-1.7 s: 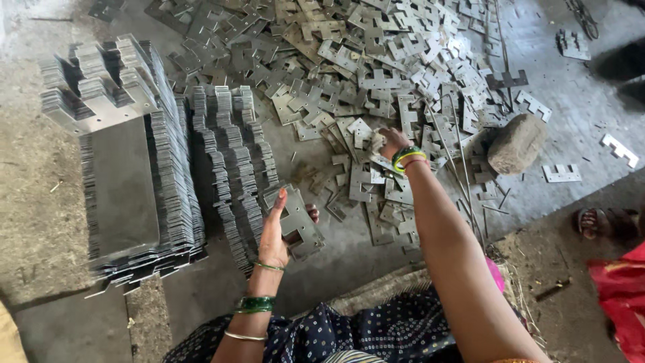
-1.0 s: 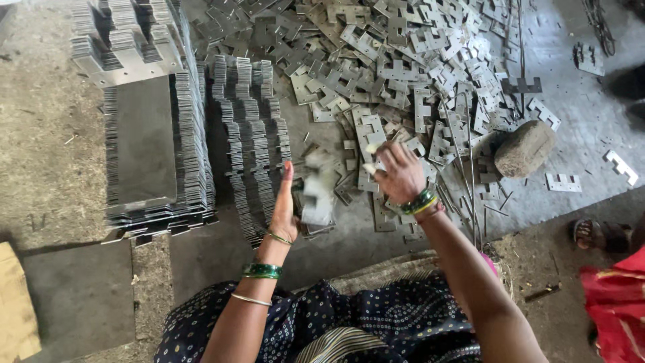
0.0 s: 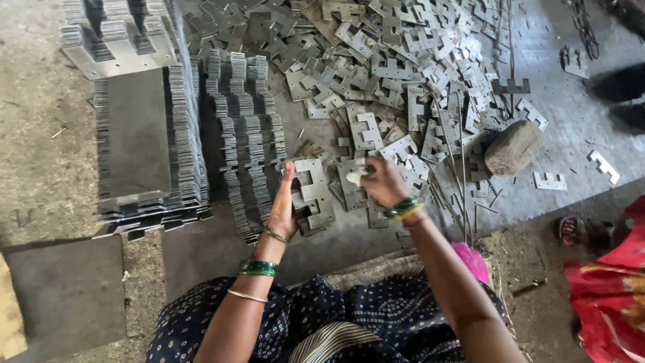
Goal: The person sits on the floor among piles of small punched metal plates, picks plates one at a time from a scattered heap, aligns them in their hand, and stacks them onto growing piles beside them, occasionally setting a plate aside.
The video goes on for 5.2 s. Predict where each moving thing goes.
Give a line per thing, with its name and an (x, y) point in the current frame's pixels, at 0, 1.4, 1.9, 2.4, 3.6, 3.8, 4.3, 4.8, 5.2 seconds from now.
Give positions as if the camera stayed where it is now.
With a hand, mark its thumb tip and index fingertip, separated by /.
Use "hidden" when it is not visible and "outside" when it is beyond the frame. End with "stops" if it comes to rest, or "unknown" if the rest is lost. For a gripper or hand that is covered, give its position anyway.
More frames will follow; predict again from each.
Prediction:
bundle of notched metal plates: (309, 197) (296, 194) (298, 194) (300, 195) (300, 192) (300, 191) (299, 192) (302, 193) (306, 194)
notched metal plate: hidden hidden hidden hidden (350, 186) (352, 177) (299, 190) hidden hidden
left hand: (289, 165)/(311, 168) (277, 172)/(283, 166) (276, 166)/(294, 167) (275, 169)/(275, 165) (269, 164)/(300, 164) (279, 164)/(303, 164) (269, 165)/(297, 165) (273, 163)/(304, 166) (292, 166)/(313, 172)
right hand: (362, 176)/(361, 169) (363, 138)/(375, 127) (354, 159)/(356, 151) (353, 135)/(359, 134) (355, 190)/(361, 179) (364, 174)/(364, 165) (337, 156)/(333, 135) (373, 160)/(376, 138) (390, 184)/(388, 170)

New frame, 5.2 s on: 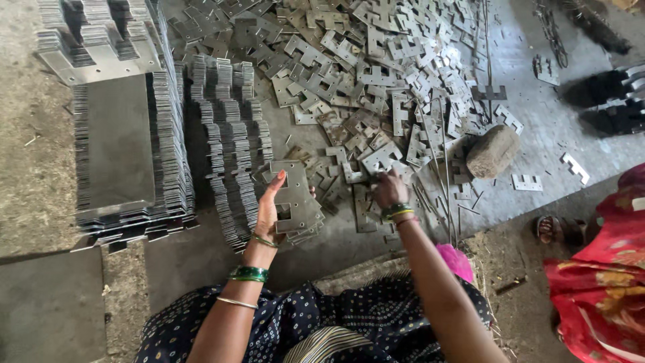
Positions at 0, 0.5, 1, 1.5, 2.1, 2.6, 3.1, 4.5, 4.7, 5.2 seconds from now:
bundle of notched metal plates: (294, 200) (289, 199) (290, 198) (294, 196) (297, 197) (300, 195) (301, 181) (294, 194) stops
notched metal plate: hidden hidden (340, 175) (332, 164) (300, 193) hidden hidden hidden hidden hidden
shiny notched metal plate: hidden hidden hidden hidden (343, 195) (345, 172) (317, 56) hidden hidden hidden
left hand: (280, 172)/(301, 177) (271, 172)/(294, 176) (284, 180)/(295, 177) (284, 175)/(298, 176) (290, 179)/(302, 177) (291, 177)/(302, 172) (294, 167)/(300, 163) (278, 172)/(293, 168) (279, 171)/(289, 167) (272, 173)/(297, 174)
right hand: (377, 188)/(374, 174) (377, 169)/(377, 154) (348, 182)/(337, 158) (361, 166)/(357, 159) (350, 196)/(348, 179) (369, 171)/(361, 157) (330, 60)/(318, 58) (349, 208)/(353, 189) (348, 223)/(349, 208) (375, 188)/(372, 175)

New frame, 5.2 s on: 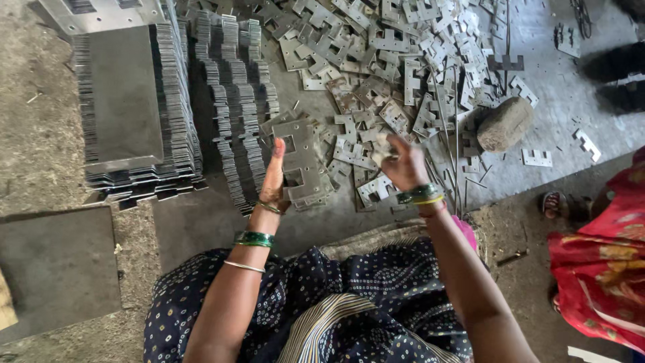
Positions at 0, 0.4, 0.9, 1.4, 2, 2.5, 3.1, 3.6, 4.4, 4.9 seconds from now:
bundle of notched metal plates: (301, 162) (301, 165) (301, 166) (296, 171) (299, 165) (297, 164) (299, 165) (298, 162) (306, 160) (285, 112)
notched metal plate: (377, 189) (378, 192) (305, 164) (298, 173) hidden hidden hidden hidden hidden hidden
notched metal plate: hidden hidden hidden hidden (351, 152) (338, 144) (297, 167) hidden hidden hidden
left hand: (278, 140)/(303, 143) (280, 141)/(302, 144) (280, 146)/(304, 143) (279, 145)/(305, 147) (279, 142)/(308, 147) (280, 142)/(298, 142) (278, 142)/(304, 141) (275, 143)/(304, 144) (281, 140)/(314, 140) (291, 101)/(286, 84)
right hand: (382, 159)/(379, 147) (391, 188)/(381, 176) (389, 154)/(388, 143) (400, 170)/(392, 163) (357, 163)/(354, 145) (375, 141)/(372, 132) (364, 178)/(371, 176) (376, 144)/(380, 135) (346, 146)/(337, 138) (323, 122)/(322, 90)

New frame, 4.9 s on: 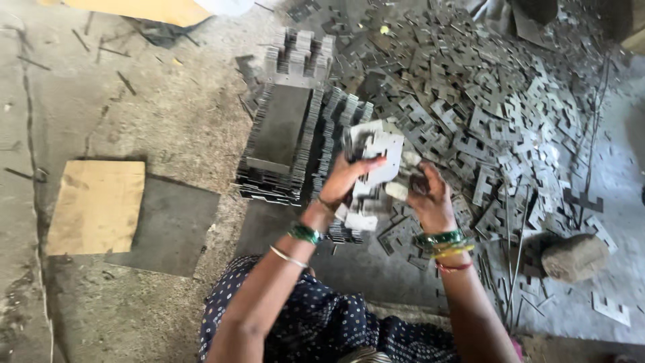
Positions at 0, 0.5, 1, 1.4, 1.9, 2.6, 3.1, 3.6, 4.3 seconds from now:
bundle of notched metal plates: (371, 171) (291, 140) (288, 147) (278, 150) (275, 144) (283, 144) (284, 143) (283, 144) (281, 152)
left hand: (380, 164)/(379, 151) (307, 154)/(297, 127) (304, 165)/(286, 131) (293, 132)/(271, 137) (211, 104)/(234, 116) (242, 109)/(251, 118) (255, 113)/(258, 108) (266, 119)/(266, 116) (280, 124)/(253, 117)
right hand: (399, 190)/(406, 165) (296, 156)/(340, 125) (289, 169)/(321, 111) (287, 168)/(299, 126) (289, 168)/(309, 122) (290, 169)/(321, 125) (281, 170)/(320, 115) (285, 167)/(320, 124) (296, 177)/(314, 145)

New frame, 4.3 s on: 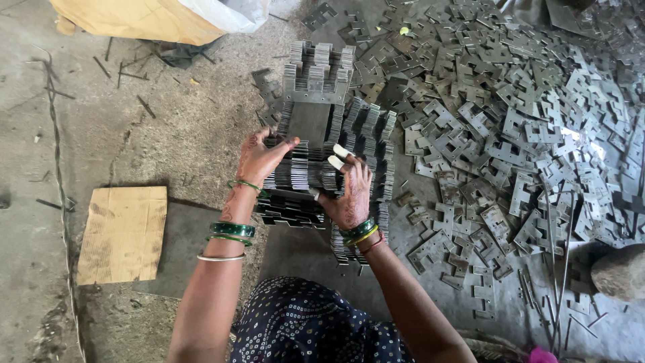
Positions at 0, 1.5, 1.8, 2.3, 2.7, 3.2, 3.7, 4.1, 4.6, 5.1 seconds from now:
bundle of notched metal plates: (301, 167) (303, 172) (303, 168) (305, 166) (304, 158) (307, 158) (315, 97) (313, 94) (310, 97) (308, 98)
left hand: (299, 139)/(272, 132) (299, 141)/(295, 142) (291, 129)/(287, 140) (254, 121)/(290, 139) (255, 130)/(286, 138) (277, 133)/(275, 131) (327, 199)/(308, 198) (251, 99)/(257, 93) (270, 48)/(279, 50) (252, 112)/(252, 86)
right hand: (318, 193)/(335, 161) (314, 190)/(342, 158) (312, 188)/(347, 149) (311, 185)/(343, 133) (308, 182)/(340, 132) (306, 184)/(311, 140) (307, 125)/(316, 81) (325, 99)/(369, 61) (337, 86)/(340, 55) (462, 210)/(473, 198)

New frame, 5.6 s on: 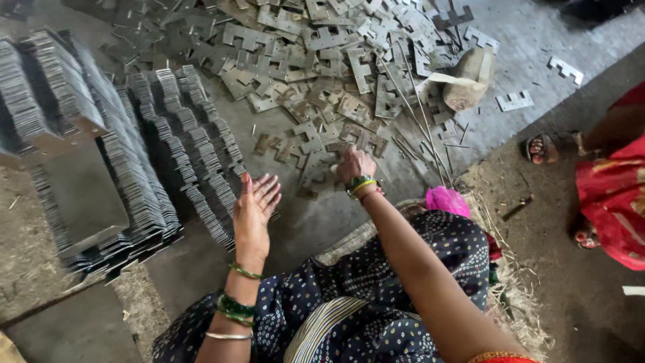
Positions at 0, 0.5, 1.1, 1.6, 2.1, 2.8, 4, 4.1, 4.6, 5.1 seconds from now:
small bundle of notched metal plates: hidden (288, 180) (271, 186) (265, 188) (263, 188) (252, 183) (275, 186) (277, 187) (278, 189) (283, 182)
rusty notched metal plate: hidden hidden hidden hidden hidden hidden hidden hidden (333, 162) (286, 168)
left hand: (247, 180)/(266, 175) (259, 162)/(281, 165) (248, 158)/(270, 160) (253, 159)/(263, 166) (254, 158)/(258, 160) (238, 160)/(252, 159) (258, 162)/(278, 165) (260, 162)/(279, 166) (263, 163)/(280, 167) (278, 169)/(285, 164)
right hand: (338, 164)/(352, 154) (327, 164)/(315, 150) (321, 149)/(319, 135) (311, 144)/(317, 132) (317, 163)/(317, 143) (291, 156)/(289, 134) (354, 121)/(360, 101) (351, 121)/(356, 110) (338, 160)/(330, 145) (337, 133)/(340, 122)

